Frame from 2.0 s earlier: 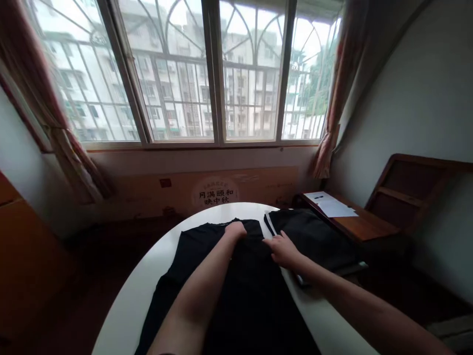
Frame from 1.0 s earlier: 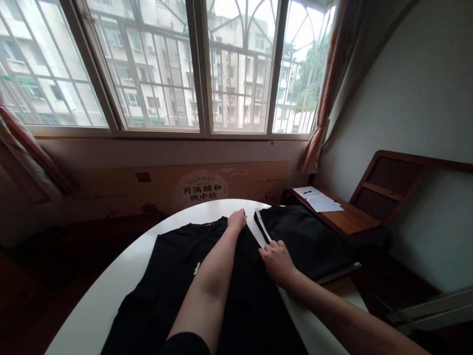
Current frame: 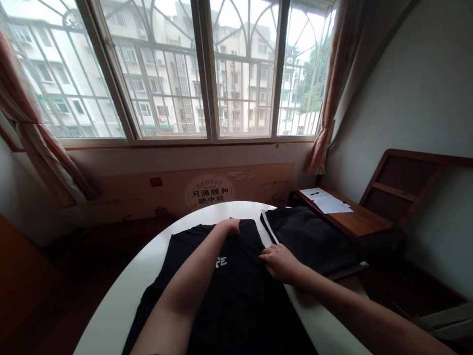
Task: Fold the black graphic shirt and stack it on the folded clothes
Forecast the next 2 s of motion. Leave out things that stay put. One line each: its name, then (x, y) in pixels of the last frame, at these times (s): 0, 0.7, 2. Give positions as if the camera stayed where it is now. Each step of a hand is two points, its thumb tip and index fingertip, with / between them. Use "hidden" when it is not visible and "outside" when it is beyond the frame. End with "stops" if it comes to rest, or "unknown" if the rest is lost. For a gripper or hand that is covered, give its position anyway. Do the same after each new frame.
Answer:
black graphic sleeveless shirt: (220, 294) (218, 289) outside
left hand: (244, 230)/(242, 226) (277, 304)/(275, 272) outside
right hand: (267, 265)/(261, 264) (241, 238)/(240, 228) outside

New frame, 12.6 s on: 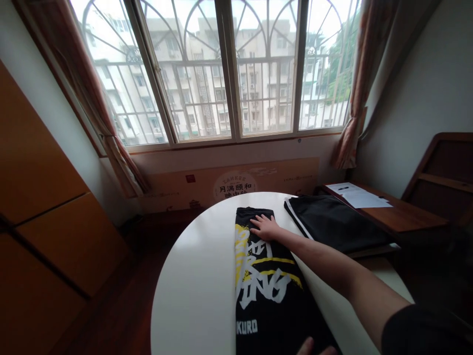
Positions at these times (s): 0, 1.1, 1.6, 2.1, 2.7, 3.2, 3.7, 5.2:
black graphic sleeveless shirt: (271, 291) (273, 290) (275, 309) (275, 309) (280, 324) (287, 338) (292, 354) outside
right hand: (250, 230)/(251, 219) (232, 219)/(234, 212) (291, 255)/(280, 227) outside outside outside outside outside

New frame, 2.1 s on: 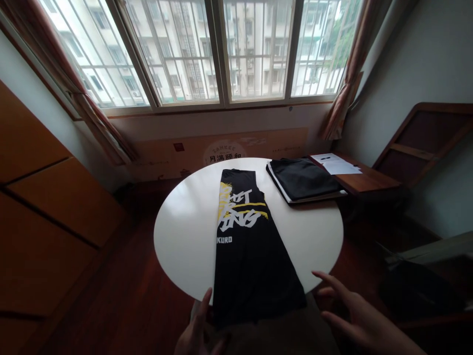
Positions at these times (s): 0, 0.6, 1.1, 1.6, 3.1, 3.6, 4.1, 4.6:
black graphic sleeveless shirt: (248, 245) (248, 244) (249, 246) (247, 248) (249, 272) (245, 235) (244, 229) (241, 226)
right hand: (324, 309)/(313, 276) (305, 306)/(299, 306) (311, 312)/(305, 312) (309, 304)/(286, 282) (311, 315)/(294, 299) (259, 189)/(256, 194) (258, 188)/(258, 179) (283, 256)/(258, 240)

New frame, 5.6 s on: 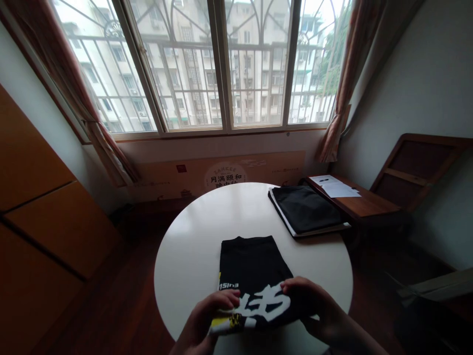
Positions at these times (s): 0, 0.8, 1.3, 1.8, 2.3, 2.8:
black graphic sleeveless shirt: (255, 282) (274, 275) (305, 185) (304, 204) stops
left hand: (219, 329)/(231, 308) (247, 270)/(254, 267) (296, 148)/(295, 147) (298, 211)/(306, 209) (304, 244)/(313, 236) (267, 247)/(271, 247)
right hand: (300, 315)/(287, 289) (330, 255)/(316, 250) (334, 150)/(330, 145) (338, 208)/(331, 205) (336, 211)/(327, 205) (296, 209)/(295, 200)

